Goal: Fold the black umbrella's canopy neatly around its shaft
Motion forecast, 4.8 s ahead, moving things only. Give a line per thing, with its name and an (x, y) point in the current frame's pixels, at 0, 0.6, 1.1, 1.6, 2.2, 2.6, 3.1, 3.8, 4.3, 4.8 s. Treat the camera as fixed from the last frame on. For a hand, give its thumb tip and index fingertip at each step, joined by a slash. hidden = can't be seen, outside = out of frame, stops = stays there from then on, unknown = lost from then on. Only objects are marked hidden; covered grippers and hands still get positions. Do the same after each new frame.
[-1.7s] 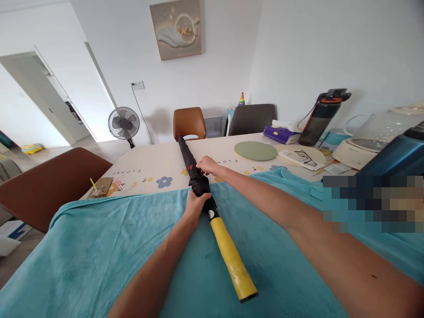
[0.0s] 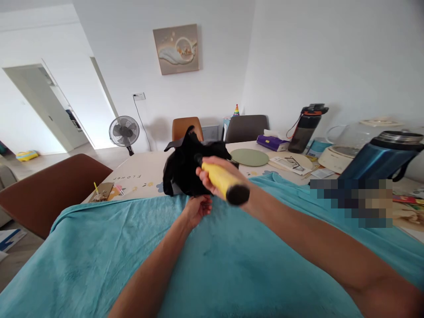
black umbrella with yellow handle: (197, 165) (197, 175) (198, 178) (209, 180) (214, 180) (215, 178) (212, 183) stops
right hand: (205, 158)/(205, 166) (196, 184)/(197, 193) (197, 212)/(196, 214) (208, 197)/(208, 203) (215, 201)/(216, 201) (219, 202)/(218, 199) (214, 193)/(212, 199) (209, 187)/(211, 189) (209, 202)/(210, 202) (208, 200)/(214, 203)

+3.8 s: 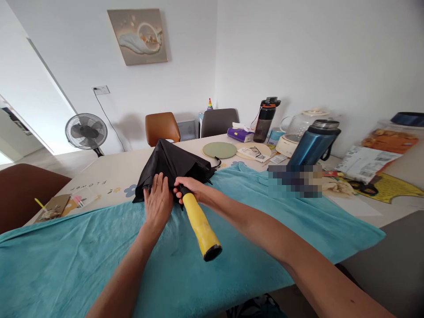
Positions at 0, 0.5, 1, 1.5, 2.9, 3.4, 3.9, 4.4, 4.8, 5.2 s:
left hand: (168, 191)/(168, 177) (167, 188)/(172, 180) (163, 186)/(168, 180) (182, 167)/(180, 160) (151, 181)/(156, 169) (184, 176)/(186, 177) (182, 182)/(183, 181) (181, 181)/(183, 181) (196, 173)/(195, 169) (206, 174)/(209, 163)
right hand: (175, 185)/(175, 187) (178, 199)/(178, 199) (176, 198)/(181, 199) (175, 202)/(180, 200) (174, 201)/(180, 197) (177, 198)/(180, 196) (179, 194)/(179, 195) (177, 198)/(179, 198) stops

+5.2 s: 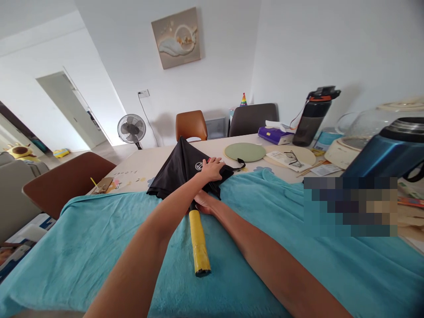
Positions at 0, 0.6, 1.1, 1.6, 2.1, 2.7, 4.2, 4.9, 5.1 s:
left hand: (220, 176)/(226, 165) (177, 148)/(182, 146) (154, 186)/(160, 181) (207, 174)/(210, 175) (191, 174)/(193, 180) (192, 175)/(194, 174) (176, 176)/(177, 173) (180, 183)/(173, 174) (177, 184)/(176, 183)

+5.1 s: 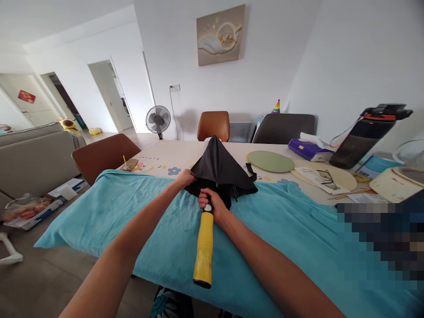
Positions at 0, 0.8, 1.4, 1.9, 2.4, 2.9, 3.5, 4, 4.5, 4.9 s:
left hand: (197, 178)/(196, 177) (179, 176)/(185, 174) (216, 177)/(219, 173) (208, 180)/(212, 174) (201, 173)/(206, 170) (202, 169)/(200, 165) (183, 163)/(183, 161) (172, 174)/(173, 169) (215, 179)/(218, 181) (213, 181)/(214, 182)
right hand: (200, 190)/(207, 194) (199, 190)/(202, 193) (201, 189)/(203, 191) (207, 189)/(201, 191) (198, 200)/(202, 199) (200, 203)/(205, 199) (200, 203)/(206, 200) (200, 200)/(206, 201) (207, 198)/(208, 199) (208, 195)/(206, 197)

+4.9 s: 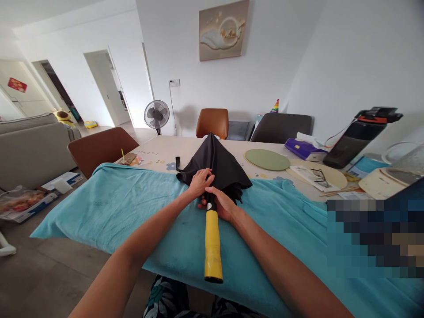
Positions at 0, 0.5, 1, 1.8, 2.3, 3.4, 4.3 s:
left hand: (212, 176)/(213, 178) (216, 176)/(218, 176) (225, 179)/(236, 180) (221, 165)/(226, 167) (205, 176)/(197, 182) (208, 170)/(213, 165) (220, 181)/(225, 180)
right hand: (206, 189)/(205, 192) (207, 195)/(207, 194) (206, 196)/(206, 193) (202, 195)/(206, 195) (199, 195)/(203, 194) (213, 197)/(214, 197) (215, 192)/(217, 194)

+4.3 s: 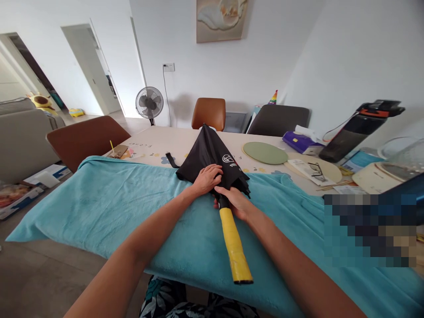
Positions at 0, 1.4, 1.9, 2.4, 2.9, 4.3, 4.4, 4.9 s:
left hand: (219, 176)/(224, 174) (241, 166)/(242, 169) (202, 130)/(210, 125) (178, 172)/(185, 173) (226, 180)/(238, 173) (221, 170)/(219, 180) (222, 171)/(221, 180) (211, 164)/(216, 158)
right hand: (214, 188)/(216, 190) (210, 196)/(209, 195) (210, 196)/(210, 195) (211, 196)/(212, 194) (210, 196)/(211, 192) (215, 184)/(213, 186) (215, 185)/(213, 188) (224, 201)/(225, 198)

